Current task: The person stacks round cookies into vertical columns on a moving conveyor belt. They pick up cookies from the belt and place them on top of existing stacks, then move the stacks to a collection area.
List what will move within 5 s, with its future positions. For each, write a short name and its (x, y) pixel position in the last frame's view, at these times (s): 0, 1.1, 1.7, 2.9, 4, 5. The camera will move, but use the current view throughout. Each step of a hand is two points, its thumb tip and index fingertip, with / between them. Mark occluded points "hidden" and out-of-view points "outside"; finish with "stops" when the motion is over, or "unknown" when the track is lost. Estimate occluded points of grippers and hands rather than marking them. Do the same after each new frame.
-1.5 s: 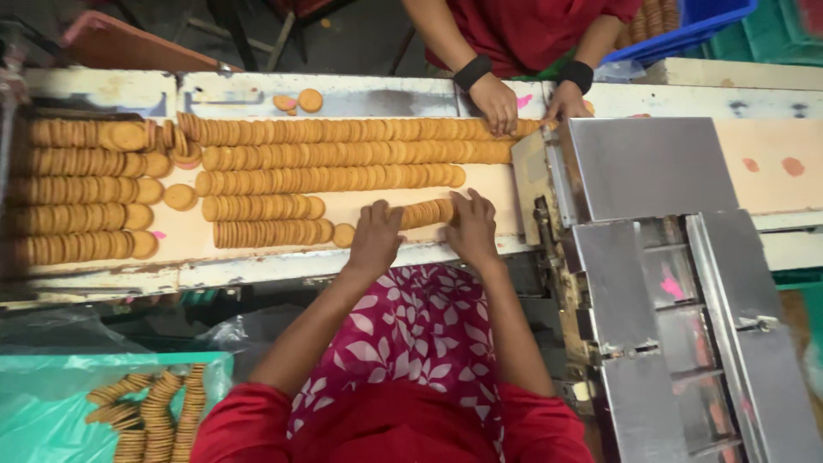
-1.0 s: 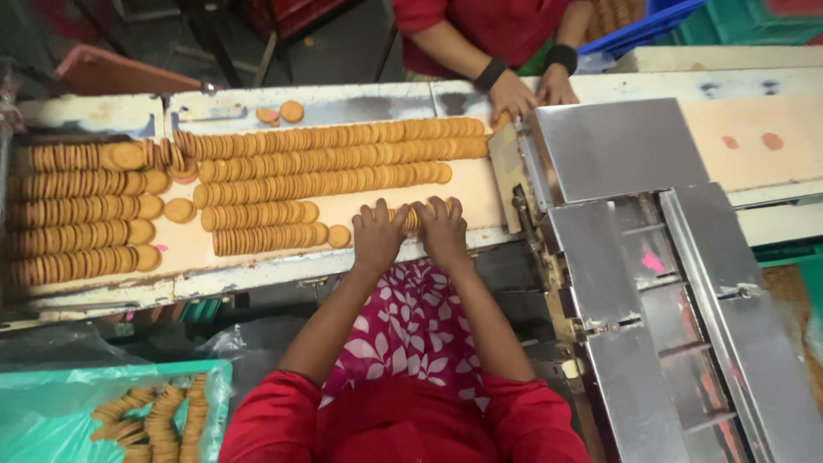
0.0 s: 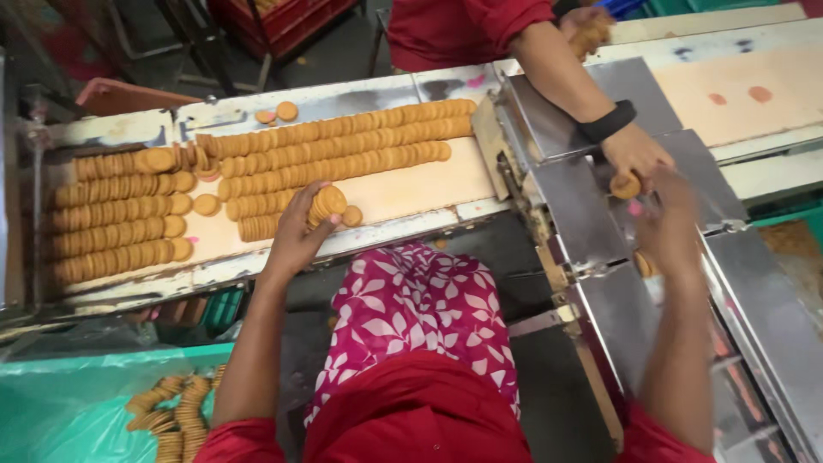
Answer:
stack of round cookies: (327, 203) (688, 221) (700, 294) hidden hidden hidden
stack of round cookies: (424, 153) (424, 153) (424, 153) (443, 168) (703, 214) (732, 299)
stack of round cookies: (373, 162) (373, 162) (373, 162) (406, 154) (664, 184) (672, 172)
left hand: (341, 217)/(327, 183) (664, 237)/(664, 202) (602, 323)/(627, 285) (410, 179)/(401, 148) (642, 200)/(651, 158) (542, 311)/(559, 273)
right hand: (620, 206)/(626, 186) (678, 239)/(700, 216) (711, 220)/(713, 204) (430, 175)/(428, 146) (694, 228)/(714, 191) (637, 192)/(636, 169)

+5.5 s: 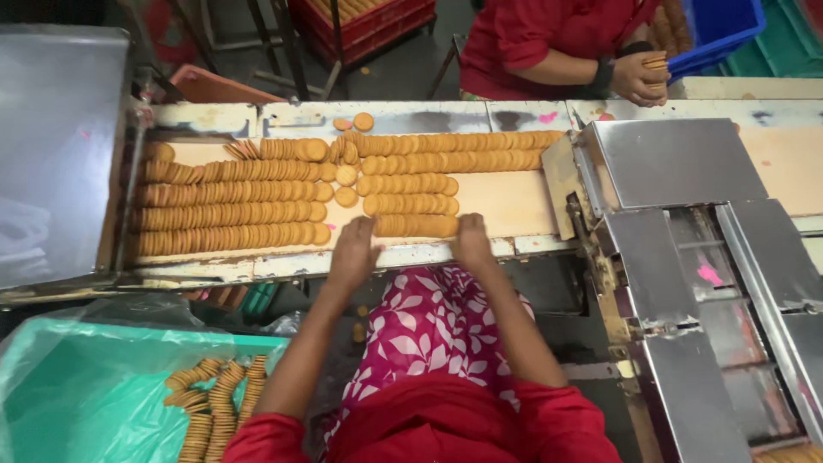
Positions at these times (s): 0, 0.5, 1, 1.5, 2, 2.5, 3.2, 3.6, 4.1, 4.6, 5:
stack of round cookies: (437, 226) (422, 239) (450, 235) (782, 309) outside (786, 399) outside hidden hidden hidden hidden
stack of round cookies: (393, 226) (391, 241) (390, 230) (378, 198) (470, 214) outside outside hidden hidden hidden hidden
stack of round cookies: (418, 205) (418, 205) (418, 205) (418, 205) (418, 205) (418, 205) (418, 205) (418, 205) (443, 218) (448, 232) (474, 235)
left hand: (381, 250)/(376, 221) (402, 262)/(396, 232) (393, 239)/(386, 214) (419, 216)/(412, 188) (452, 218)/(445, 189) (780, 348)/(779, 313) (460, 267)/(461, 253) (439, 240)/(439, 218) (412, 220)/(419, 188) (437, 241)/(435, 218) (470, 208)/(466, 182)
right hand: (456, 231)/(458, 218) (413, 258)/(417, 223) (441, 252)/(448, 218) (748, 327)/(786, 294) outside (791, 416)/(802, 368) (751, 344)/(773, 305) (506, 225)/(522, 193) (438, 224)/(442, 200) (455, 232)/(460, 214) (475, 242)/(480, 221)

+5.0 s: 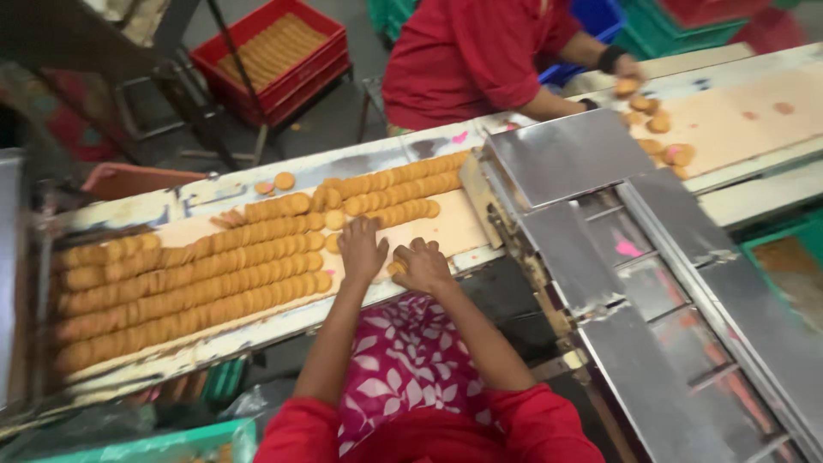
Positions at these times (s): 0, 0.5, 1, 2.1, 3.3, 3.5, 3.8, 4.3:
stack of round cookies: (399, 268) (624, 242) (655, 261) hidden hidden hidden hidden hidden
stack of round cookies: (399, 212) (399, 215) (401, 210) (380, 252) (761, 440) (773, 460) outside outside
round cookie: hidden hidden hidden hidden hidden (404, 276) (455, 321) (468, 349)
left hand: (388, 243)/(378, 220) (414, 228)/(391, 205) (393, 235)/(380, 209) (378, 271)/(367, 245) (402, 269)/(403, 260) (413, 280)/(414, 266) (449, 320)/(457, 305) (470, 347)/(472, 331)
right hand: (398, 276)/(398, 254) (617, 253)/(628, 229) (571, 240)/(586, 208) (381, 266)/(382, 241) (802, 453)/(796, 415) outside/(822, 436) outside outside

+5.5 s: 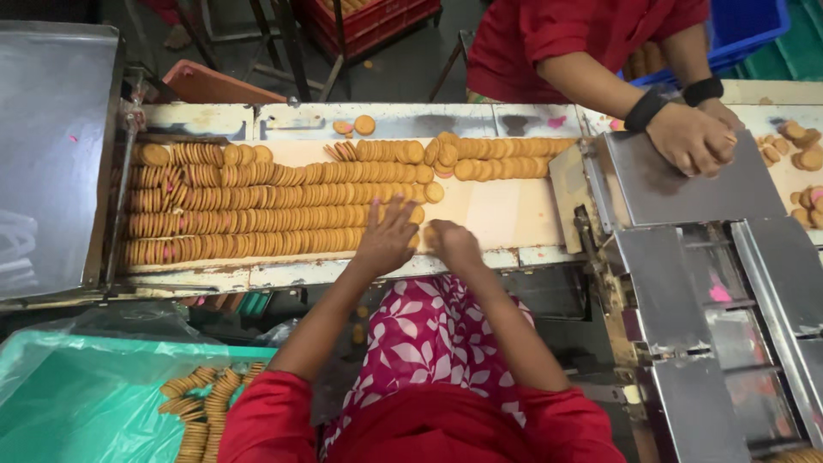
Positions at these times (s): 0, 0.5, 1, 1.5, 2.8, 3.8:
stack of round cookies: (386, 239) (382, 229) (418, 233) (428, 229) (789, 394) hidden
stack of round cookies: (328, 240) (323, 234) (380, 236) (384, 233) outside hidden
left hand: (412, 249)/(416, 225) (300, 244)/(301, 219) (375, 259)/(368, 227) (402, 248)/(396, 218) outside/(805, 310) (370, 277)/(371, 258)
right hand: (432, 236)/(431, 222) (407, 240)/(403, 215) (414, 254)/(419, 219) (412, 249)/(412, 218) outside (452, 230)/(459, 220)

